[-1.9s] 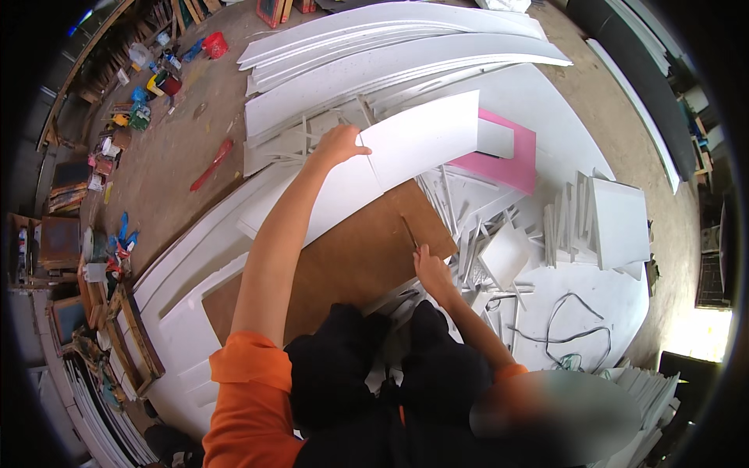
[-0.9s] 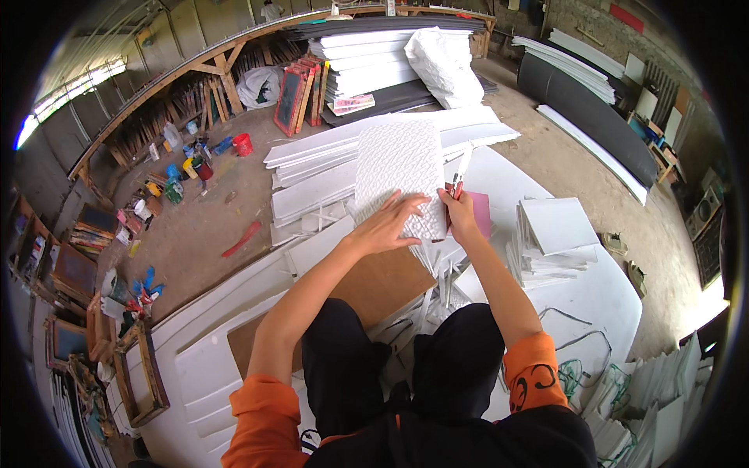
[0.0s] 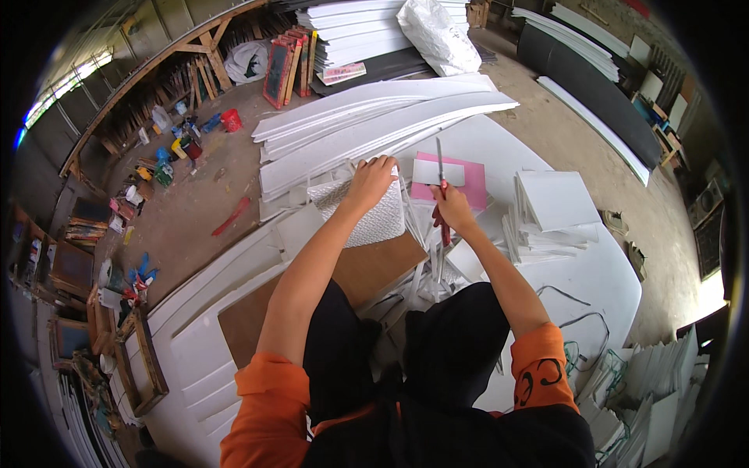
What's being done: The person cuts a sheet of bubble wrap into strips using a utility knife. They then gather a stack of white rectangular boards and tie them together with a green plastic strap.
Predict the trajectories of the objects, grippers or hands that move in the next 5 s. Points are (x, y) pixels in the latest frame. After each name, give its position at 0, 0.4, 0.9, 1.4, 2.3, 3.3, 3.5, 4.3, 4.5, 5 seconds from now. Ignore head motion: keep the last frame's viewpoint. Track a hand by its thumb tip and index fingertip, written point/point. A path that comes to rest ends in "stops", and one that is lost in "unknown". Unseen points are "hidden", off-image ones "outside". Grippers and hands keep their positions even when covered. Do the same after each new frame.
red utility knife: (444, 197) (440, 218) (428, 220) (427, 220) (421, 218) (417, 214) (418, 212) (425, 236) (429, 190) (439, 170)
white textured foam board: (363, 211) (373, 223) (370, 221) (369, 219) (372, 220) (366, 218) (367, 216) (368, 210) (398, 171) (397, 177)
left hand: (396, 178)/(395, 167) (401, 189)/(395, 180) (394, 195)/(394, 177) (394, 185)/(389, 177) (395, 191)/(396, 186) (392, 190)/(389, 177) (393, 191)/(391, 179) (391, 187)/(389, 174) (390, 173)/(389, 160) (407, 164)/(396, 135)
right hand: (434, 188)/(439, 196) (428, 196)/(436, 209) (415, 198)/(426, 215) (417, 195)/(427, 215) (403, 184)/(411, 204) (412, 213)/(419, 208) (413, 212)/(420, 206) (419, 227)/(424, 234) (429, 170)/(424, 182) (426, 178)/(433, 172)

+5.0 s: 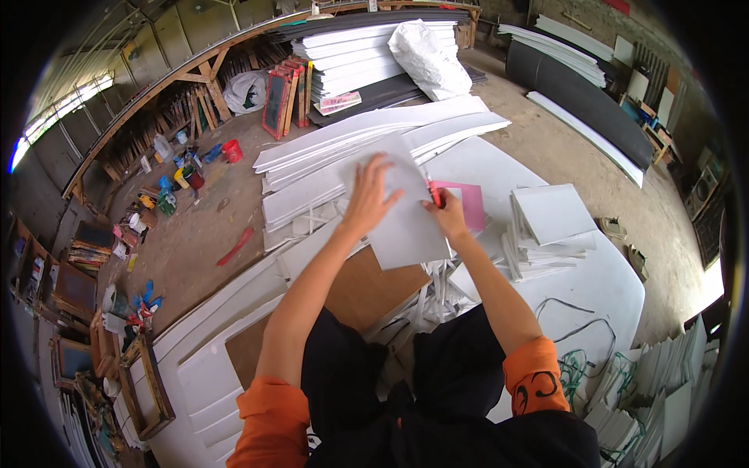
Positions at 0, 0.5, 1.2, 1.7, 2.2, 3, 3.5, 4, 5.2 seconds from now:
red utility knife: (435, 195) (446, 201) (421, 237) (419, 236) (417, 238) (417, 240) (420, 242) (418, 253) (413, 241)
white textured foam board: (396, 205) (384, 225) (375, 246) (374, 242) stops
left hand: (404, 192)/(393, 165) (384, 169)/(376, 158) (392, 213)/(385, 207) (394, 210)/(387, 205) (397, 210)/(390, 209) (398, 215)/(394, 208) (398, 213)/(393, 207) (407, 216)/(400, 206) (409, 223)/(405, 212)
right hand: (423, 204)/(429, 198) (436, 200)/(442, 199) (414, 222)/(424, 236) (411, 226)/(424, 240) (410, 233)/(424, 247) (406, 227)/(415, 226) (412, 242)/(416, 236) (408, 234)/(414, 233) (409, 241)/(412, 238)

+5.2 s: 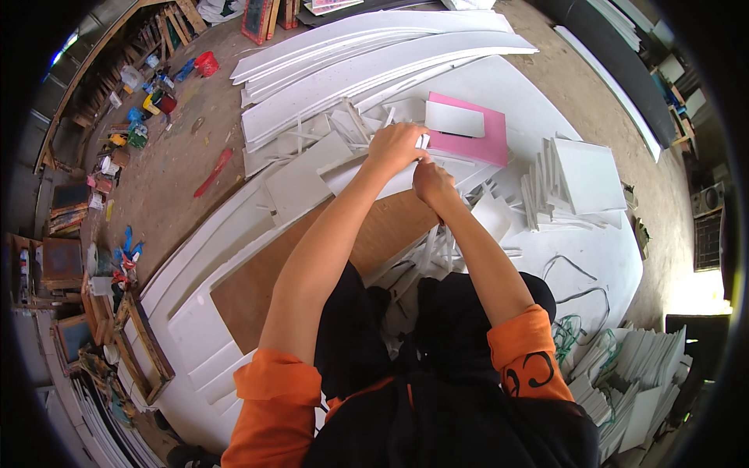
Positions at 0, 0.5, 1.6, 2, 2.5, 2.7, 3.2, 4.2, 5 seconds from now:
red utility knife: (428, 175) (433, 186) (433, 195) (424, 195) (424, 196) (423, 196) (421, 201) (423, 223) (420, 206)
white textured foam board: (384, 173) (385, 174) (388, 172) (381, 172) (376, 172) (377, 171) (377, 175) (374, 172) (421, 102)
left hand: (427, 156)/(422, 141) (420, 149)/(414, 132) (424, 151)/(414, 135) (427, 155)/(416, 141) (421, 150)/(413, 137) (424, 151)/(415, 136) (426, 153)/(417, 139) (412, 151)/(411, 126) (326, 90)/(338, 92)
right hand: (423, 176)/(427, 171) (423, 191)/(431, 180) (421, 207)/(429, 193) (413, 207)/(421, 196) (417, 204)/(423, 196) (415, 209)/(422, 199) (417, 203)/(419, 201) (417, 219)/(425, 218) (500, 108)/(494, 111)

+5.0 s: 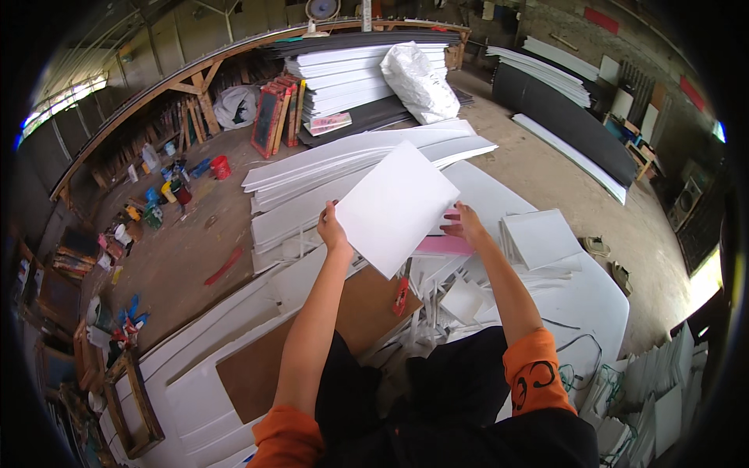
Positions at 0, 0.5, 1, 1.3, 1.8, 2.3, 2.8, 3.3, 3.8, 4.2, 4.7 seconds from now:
red utility knife: (401, 292) (401, 292) (401, 292) (401, 292) (401, 292) (401, 292) (401, 292) (401, 292) (403, 296) (407, 289) (422, 291)
white textured foam board: (396, 208) (505, 231) (552, 240) stops
white notched foam board: (298, 281) (298, 281) (298, 281) (298, 281) (298, 281) (315, 278) (313, 258) (324, 210) (346, 263) (351, 273) (354, 273)
left hand: (329, 201)/(337, 202) (481, 249)/(459, 237) (542, 257)/(520, 224) (475, 267)/(470, 238) (314, 295)/(306, 288) (334, 295)/(328, 283) (314, 285)/(303, 276) (303, 225)/(282, 224) (340, 256)/(341, 241) (354, 263)/(353, 249) (375, 244)/(371, 237)
right hand: (455, 203)/(454, 207) (525, 243)/(538, 246) (565, 260)/(585, 262) (538, 247)/(540, 237) (394, 274)/(395, 270) (359, 271)/(361, 260) (346, 250)/(354, 244) (377, 251)/(379, 245) (403, 292)/(413, 284) (406, 298)/(414, 280) (424, 289)/(417, 287)

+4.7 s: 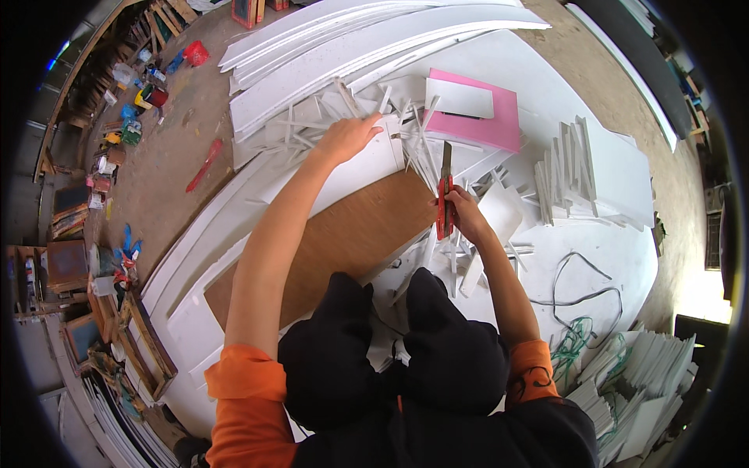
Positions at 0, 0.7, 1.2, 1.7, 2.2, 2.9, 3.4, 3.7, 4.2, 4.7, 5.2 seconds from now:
red utility knife: (445, 197) (419, 174) (411, 175) (406, 165) (411, 171) (417, 184) (412, 183) (414, 185) (412, 181) (406, 178) (411, 188)
white notched foam board: (351, 166) (346, 168) (342, 169) (342, 170) (346, 172) (350, 173) (344, 177) stops
left hand: (381, 129)/(375, 117) (384, 127)/(375, 123) (386, 130)/(379, 126) (386, 128)/(376, 130) (390, 139)/(383, 135) (389, 140)/(382, 136) (400, 136)/(393, 125) (404, 138)/(399, 130) (397, 133)/(394, 123) (395, 132)/(392, 123) (406, 148)/(402, 131)
right hand: (448, 194)/(439, 189) (420, 179)/(430, 185) (407, 185)/(420, 187) (408, 174)/(415, 173) (401, 158)/(410, 155) (408, 172)/(416, 167) (401, 167)/(410, 163) (405, 174)/(413, 169) (404, 193)/(416, 180) (395, 190)/(408, 165) (400, 164)/(409, 166)

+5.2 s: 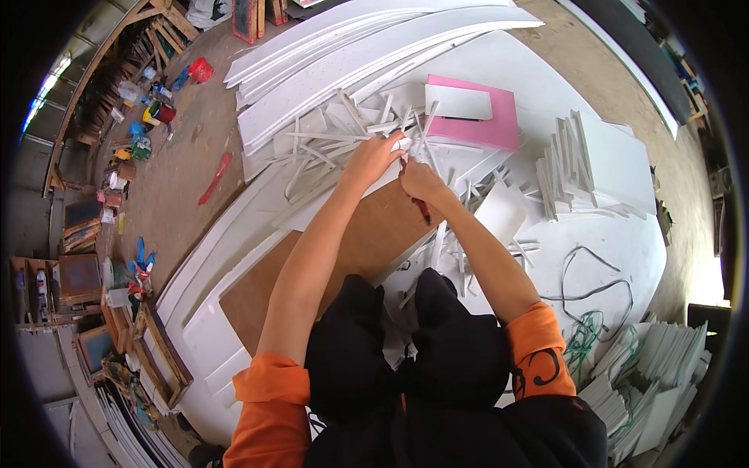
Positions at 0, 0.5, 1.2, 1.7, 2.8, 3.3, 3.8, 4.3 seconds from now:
red utility knife: (413, 191) (410, 173) (411, 180) (413, 180) (412, 181) (420, 198) (416, 191) (416, 190)
left hand: (406, 153)/(401, 137) (398, 145)/(390, 127) (402, 152)/(396, 135) (399, 155)/(388, 146) (398, 146)/(392, 127) (400, 149)/(393, 133) stops
right hand: (402, 168)/(411, 170) (412, 189)/(418, 177) (404, 178)/(409, 170) (409, 192)/(416, 185) (406, 188)/(412, 173) (410, 193)/(416, 179) (405, 184)/(410, 178) (414, 203)/(420, 190)

